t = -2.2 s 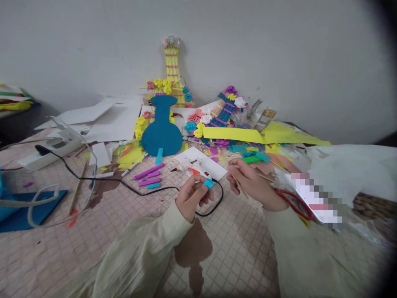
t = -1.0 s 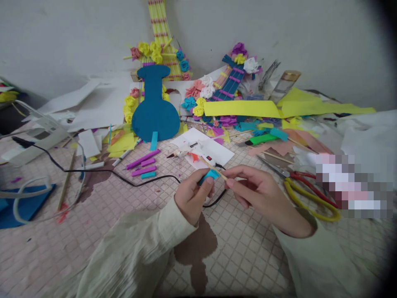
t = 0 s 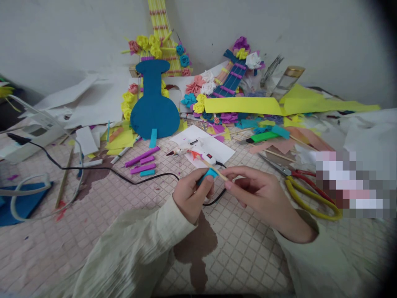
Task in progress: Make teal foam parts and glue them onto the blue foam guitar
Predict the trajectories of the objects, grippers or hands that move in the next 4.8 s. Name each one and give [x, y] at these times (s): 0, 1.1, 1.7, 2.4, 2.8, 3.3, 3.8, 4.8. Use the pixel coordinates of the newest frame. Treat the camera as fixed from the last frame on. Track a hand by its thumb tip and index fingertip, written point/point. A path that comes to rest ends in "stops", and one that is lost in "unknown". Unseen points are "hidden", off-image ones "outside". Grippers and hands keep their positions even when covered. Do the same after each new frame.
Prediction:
small teal foam piece: [210, 174] [210, 175] [210, 175] [210, 175] [212, 175] [211, 175] [208, 177] [201, 187]
thin wooden stick: [223, 177] [222, 178] [222, 179] [220, 178] [216, 183] hidden [256, 161] [259, 172]
left hand: [214, 176]/[216, 187] [214, 177]/[217, 188] [214, 177]/[215, 189] [209, 180]/[219, 172] [212, 180]/[220, 173] [211, 180]/[222, 175] [213, 180]/[216, 184] [213, 185]/[209, 204]
right hand: [226, 184]/[221, 176] [226, 188]/[221, 182] [229, 187]/[221, 183] [227, 188]/[218, 182] [226, 195]/[217, 190] [263, 165]/[265, 155] [246, 157]/[243, 151] [255, 165]/[260, 168]

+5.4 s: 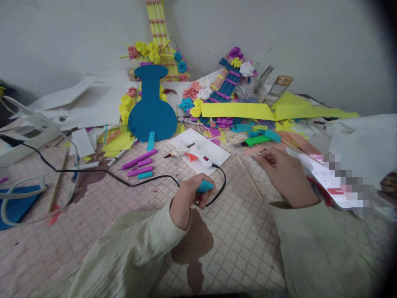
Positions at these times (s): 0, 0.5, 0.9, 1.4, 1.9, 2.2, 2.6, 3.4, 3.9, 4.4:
small teal foam piece: [205, 186] [207, 183] [208, 184] [214, 182] [215, 183] [214, 185] [216, 188] [217, 191] stops
left hand: [206, 176]/[214, 192] [209, 188]/[215, 188] [213, 192]/[217, 188] [220, 187]/[224, 190] [219, 187]/[222, 197] [219, 188]/[218, 199] [220, 192]/[223, 200] [221, 195]/[226, 202] stops
right hand: [258, 158]/[259, 162] [259, 150]/[263, 168] [233, 176]/[234, 173] [226, 185]/[214, 175] [228, 189]/[211, 177] [230, 191]/[211, 179] [227, 183]/[221, 184] [224, 185]/[222, 188] [224, 187]/[221, 187] [226, 188]/[223, 191]

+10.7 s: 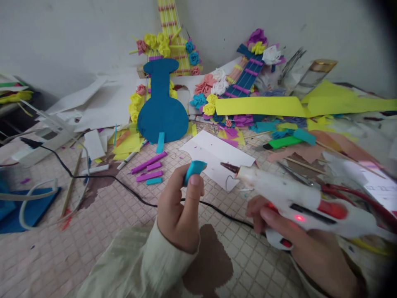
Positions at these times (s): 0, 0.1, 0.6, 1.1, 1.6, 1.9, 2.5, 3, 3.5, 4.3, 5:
small teal foam piece: [195, 170] [195, 167] [250, 227] [241, 213] [228, 196] [214, 184] [219, 183] [221, 184] [220, 185] stops
thin wooden stick: hidden hidden hidden hidden [271, 173] [244, 162] [239, 187] [238, 192] [238, 194] [233, 192] [235, 193]
white hot glue gun: [292, 201] [288, 189] [227, 162] [210, 158] stops
left hand: [195, 176]/[203, 169] [195, 175]/[204, 170] [256, 234]/[258, 244] [245, 218]/[251, 227] [232, 202]/[239, 192] [216, 186]/[222, 183] [222, 183]/[226, 181] [223, 185]/[230, 183] [221, 187]/[227, 183] [222, 190]/[230, 186] [222, 189]/[231, 186]
right hand: [258, 209]/[255, 215] [259, 199]/[249, 200] [223, 167]/[225, 175] [236, 158]/[245, 169] [265, 161]/[266, 173] [247, 161]/[240, 171] [242, 193]/[231, 179] [242, 197]/[231, 184] [240, 201]/[229, 191] [241, 204]/[228, 191] [244, 207]/[225, 192]

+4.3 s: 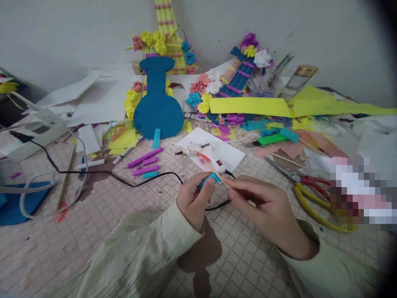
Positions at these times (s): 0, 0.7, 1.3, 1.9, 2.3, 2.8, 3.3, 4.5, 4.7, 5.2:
small teal foam piece: [212, 179] [212, 178] [211, 178] [212, 178] [211, 178] [211, 179] [213, 180] [212, 200] [213, 196] [214, 188]
thin wooden stick: [223, 181] [224, 182] [224, 182] [227, 184] [226, 183] [227, 189] [239, 179] [311, 147] [295, 149] [275, 165]
left hand: [213, 179]/[221, 177] [213, 178]/[221, 177] [212, 180]/[221, 175] [211, 180]/[219, 178] [211, 181]/[219, 175] [213, 184]/[220, 171] [215, 185]/[223, 177] [216, 189]/[213, 208] [209, 185]/[216, 208] [193, 166]/[223, 191]
right hand: [229, 192]/[218, 180] [232, 193]/[216, 180] [232, 193]/[220, 179] [232, 191]/[225, 178] [230, 193]/[224, 181] [231, 197]/[224, 189] [241, 190]/[239, 178] [307, 143]/[314, 138] [294, 144]/[294, 141] [275, 161]/[268, 155]

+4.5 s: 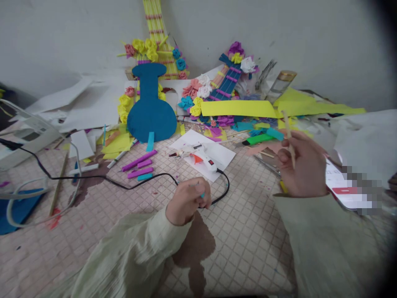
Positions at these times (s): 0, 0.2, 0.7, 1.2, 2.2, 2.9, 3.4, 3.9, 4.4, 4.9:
small teal foam piece: [202, 195] [203, 192] [204, 185] [204, 177] [201, 169] [206, 173] [206, 173] [205, 174] stops
thin wooden stick: [290, 144] [277, 146] [262, 162] hidden hidden hidden hidden hidden hidden hidden
left hand: [205, 185]/[203, 203] [198, 181]/[206, 203] [184, 165]/[213, 187] [222, 192]/[213, 175] [206, 172]/[206, 169] [212, 176]/[210, 175] [212, 177]/[211, 174] [211, 176]/[210, 176] [206, 179]/[211, 178] unknown
right hand: [287, 141]/[292, 136] [276, 142]/[275, 140] [261, 159]/[255, 154] [226, 178]/[224, 178] [231, 155]/[228, 167] [222, 178]/[201, 171] [220, 177]/[204, 168] [220, 180]/[201, 171] [213, 176]/[210, 175] [214, 175]/[208, 175]

